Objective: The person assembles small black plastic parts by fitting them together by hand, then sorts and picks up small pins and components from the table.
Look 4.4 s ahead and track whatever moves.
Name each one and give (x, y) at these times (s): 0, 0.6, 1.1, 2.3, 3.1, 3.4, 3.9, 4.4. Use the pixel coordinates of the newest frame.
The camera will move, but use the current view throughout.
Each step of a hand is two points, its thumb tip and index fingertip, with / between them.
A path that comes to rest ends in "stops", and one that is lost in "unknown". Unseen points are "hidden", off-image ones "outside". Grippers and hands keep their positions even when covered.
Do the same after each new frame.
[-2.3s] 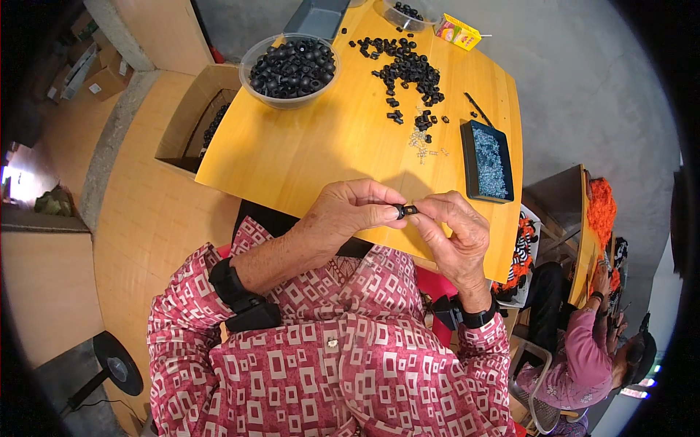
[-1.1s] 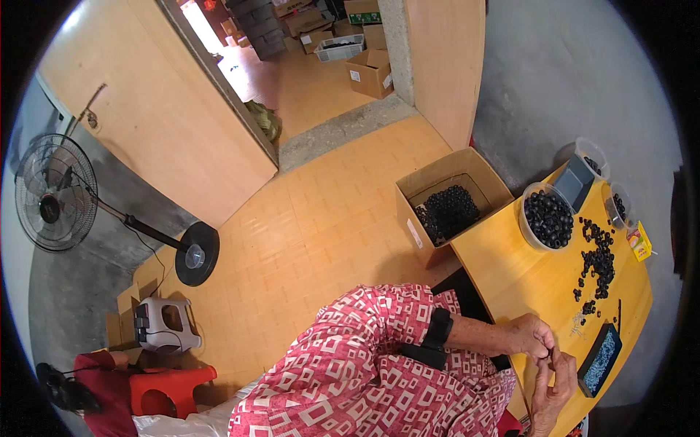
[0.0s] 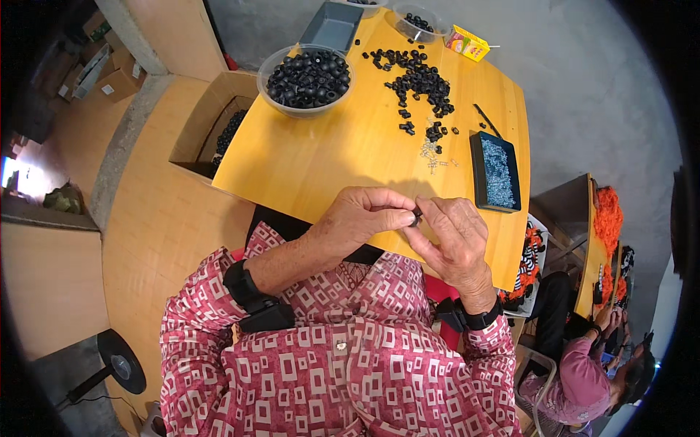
black round plastic housing: (415, 217) (411, 218) (415, 225) (410, 215) (401, 209) (402, 210) (414, 201) (405, 195)
left hand: (408, 216)/(413, 213) (405, 222)/(411, 218) (408, 228)/(411, 224) (407, 214)/(409, 214) (403, 183)/(411, 187) (419, 171)/(436, 190) (401, 158)/(423, 172) (395, 196)/(401, 182)
right hand: (411, 224)/(422, 201) (411, 226)/(425, 207) (410, 229)/(423, 219) (404, 222)/(426, 221) (399, 212)/(414, 207) (392, 212)/(405, 203) (408, 203)/(422, 198) (403, 205)/(415, 193)

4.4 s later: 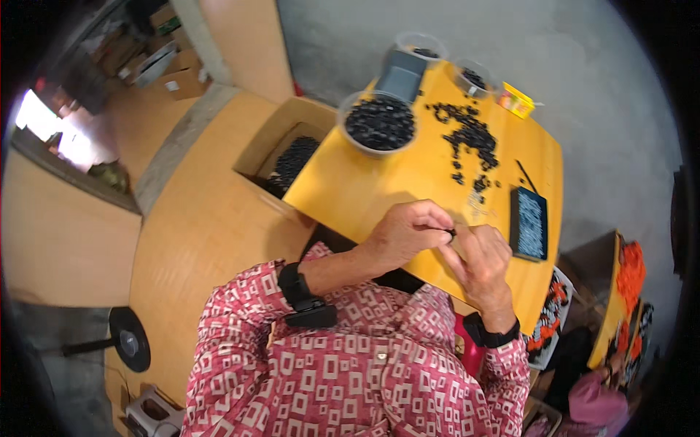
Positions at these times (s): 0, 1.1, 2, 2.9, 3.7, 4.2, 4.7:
black round plastic housing: hidden hidden hidden hidden (448, 224) (437, 233) (436, 233)
left hand: (442, 234)/(448, 223) (421, 217)/(430, 218) (459, 225)/(465, 232) (462, 217)/(468, 222) (441, 214)/(445, 216) (438, 228)/(441, 230) (433, 225)/(438, 230)
right hand: (448, 243)/(460, 233) (479, 161)/(481, 157) (489, 146)/(484, 138) (493, 153)/(490, 143) (450, 229)/(453, 215) (502, 223)/(503, 219) (511, 197)/(513, 192)

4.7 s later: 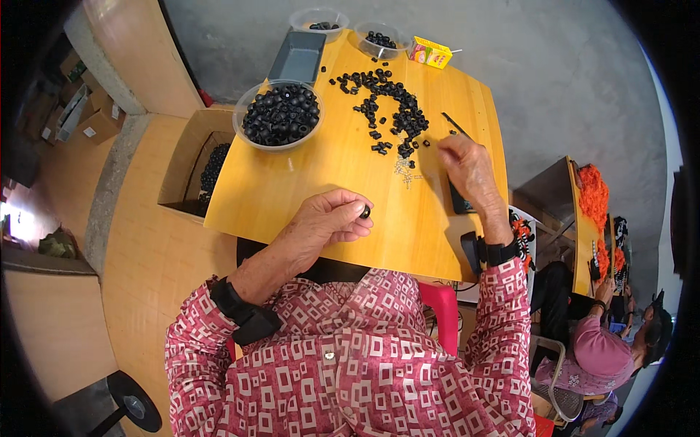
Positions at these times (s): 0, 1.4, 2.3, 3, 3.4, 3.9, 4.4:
black round plastic housing: (365, 212) (383, 225) (379, 225) (362, 220) (362, 214) (367, 210) (369, 209)
small black plastic plunger: (411, 165) (411, 165) (411, 165) (411, 165) (409, 161) (401, 191) (374, 220)
left hand: (359, 205)/(368, 208) (374, 224)/(381, 219) (373, 227)/(380, 222) (355, 218)/(362, 214) (357, 213)/(363, 210) (360, 210)/(366, 204) (363, 217)/(365, 205)
right hand: (443, 152)/(444, 147) (393, 235)/(395, 228) (396, 269)/(390, 251) (417, 260)/(406, 252) (417, 165)/(415, 158) (411, 195)/(407, 188) (378, 227)/(378, 219)

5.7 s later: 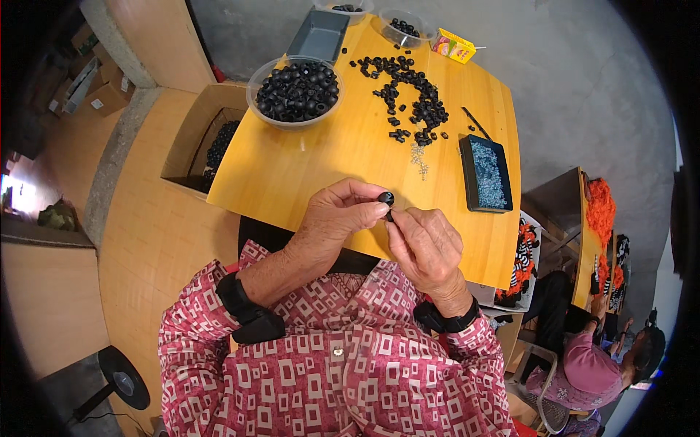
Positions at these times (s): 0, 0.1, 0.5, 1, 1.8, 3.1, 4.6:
black round plastic housing: (386, 199) (388, 201) (393, 209) (395, 214) (396, 216) (393, 216) (399, 225)
small black plastic plunger: (389, 216) (395, 218) (413, 209) (410, 212) (406, 213) (396, 213) (403, 223)
left hand: (379, 209)/(381, 196) (378, 208)/(382, 196) (384, 214)/(391, 205) (386, 218)/(394, 209) (388, 219)/(396, 211) (388, 221)/(394, 217) (394, 235)/(399, 229)
right hand: (395, 223)/(401, 213) (401, 224)/(407, 213) (419, 216)/(420, 204) (416, 220)/(416, 209) (414, 219)/(415, 211) (394, 236)/(405, 201) (397, 236)/(411, 223)

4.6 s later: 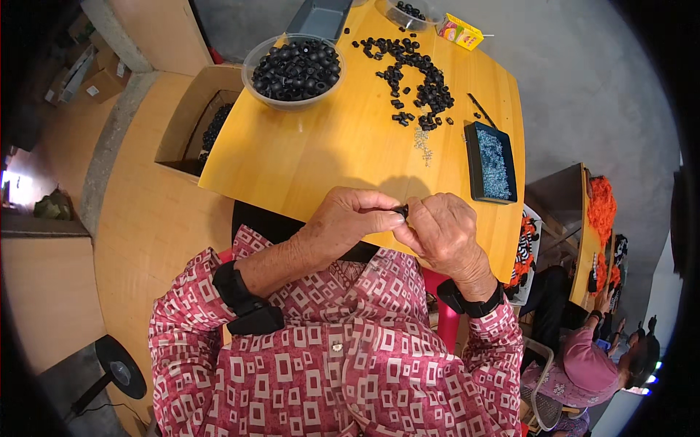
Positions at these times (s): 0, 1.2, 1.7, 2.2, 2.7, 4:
black round plastic housing: (400, 212) (442, 221) (452, 216) (458, 219) (459, 221) (449, 223)
small black plastic plunger: (406, 210) (447, 219) (460, 212) (465, 212) (465, 218) (454, 220)
left hand: (396, 222)/(400, 216) (434, 230)/(440, 222) (447, 218)/(450, 213) (451, 218)/(450, 215) (453, 221)/(453, 220) (440, 220)/(443, 217)
right hand: (398, 223)/(414, 210) (447, 236)/(456, 215) (458, 233)/(477, 209) (456, 232)/(476, 208) (470, 227)/(473, 215) (445, 233)/(462, 215)

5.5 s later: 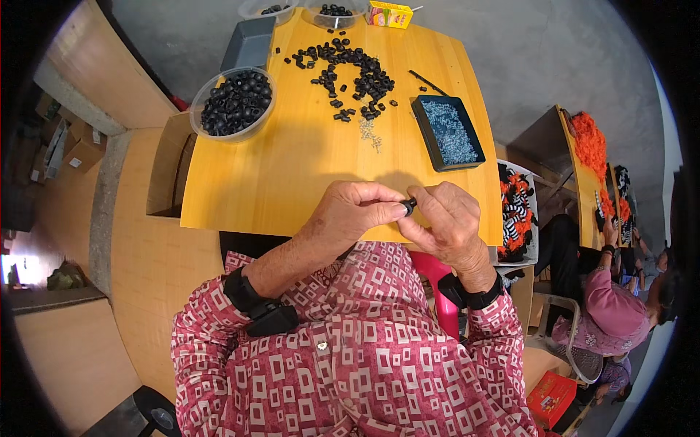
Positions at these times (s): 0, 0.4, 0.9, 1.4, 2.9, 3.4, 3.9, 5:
black round plastic housing: (407, 208) (403, 212) (406, 214) (398, 214) (356, 186) (350, 185) (368, 195) (366, 193)
tiny metal spring: hidden hidden hidden hidden (376, 172) (378, 180) (381, 189) hidden
left hand: (400, 210)/(402, 210) (395, 215)/(398, 210) (397, 210)/(401, 214) (392, 217)/(396, 216) (346, 186)/(354, 185) (344, 185)/(351, 184) (363, 197)/(369, 192) (360, 197)/(368, 192)
right hand: (409, 212)/(417, 196) (405, 216)/(419, 210) (402, 217)/(415, 205) (408, 221)/(418, 222) (412, 177)/(406, 163) (387, 185)/(381, 172) (393, 192)/(388, 184) (415, 132)/(414, 121)

